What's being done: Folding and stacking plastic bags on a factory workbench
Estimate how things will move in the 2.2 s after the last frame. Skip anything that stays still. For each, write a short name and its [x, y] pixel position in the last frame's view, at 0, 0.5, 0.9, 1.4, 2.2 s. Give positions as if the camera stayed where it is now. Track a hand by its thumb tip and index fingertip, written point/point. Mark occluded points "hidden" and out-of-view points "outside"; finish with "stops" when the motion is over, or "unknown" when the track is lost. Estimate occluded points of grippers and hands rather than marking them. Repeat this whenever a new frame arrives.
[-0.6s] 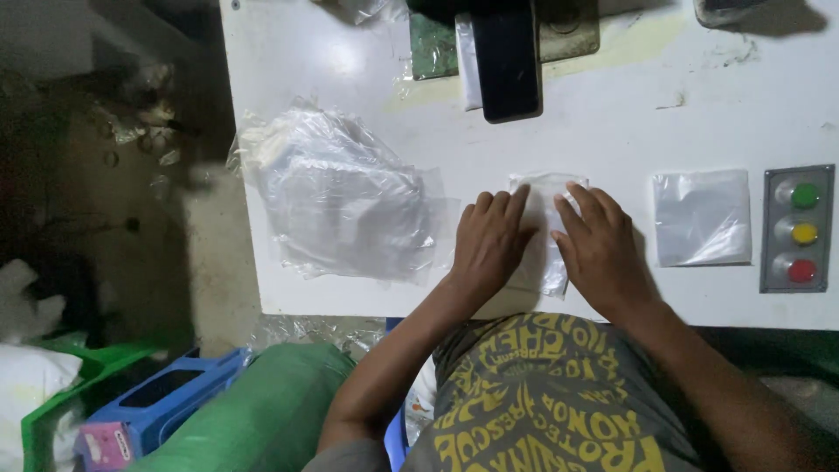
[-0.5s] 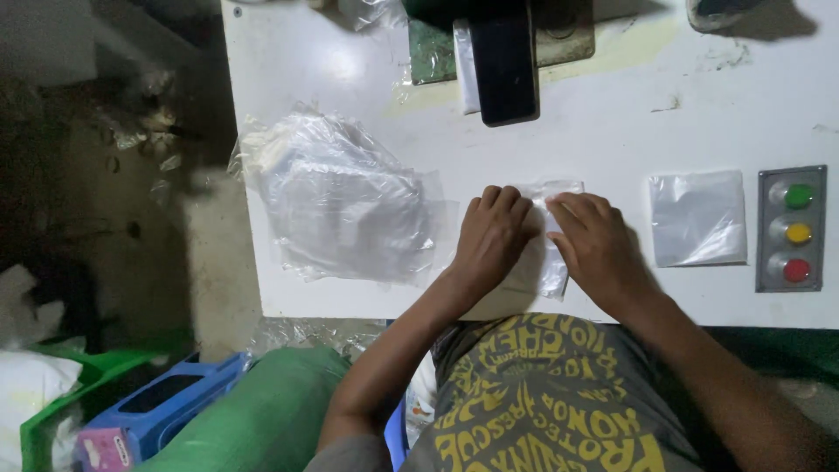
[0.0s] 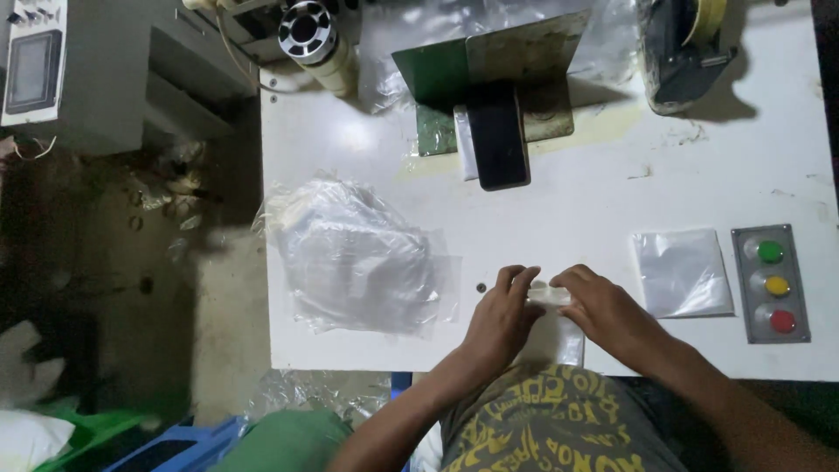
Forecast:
folded clear plastic bag bundle: [552, 323] [556, 336] [556, 331] [566, 254] [572, 244]
left hand: [539, 312]/[536, 270] [551, 316]/[541, 318] [545, 306]/[538, 308] [529, 277]/[559, 260] [584, 286]/[590, 282]
right hand: [560, 315]/[551, 297] [557, 313]/[562, 308] [560, 310]/[558, 300] [721, 21]/[699, 62] [602, 267]/[605, 253]

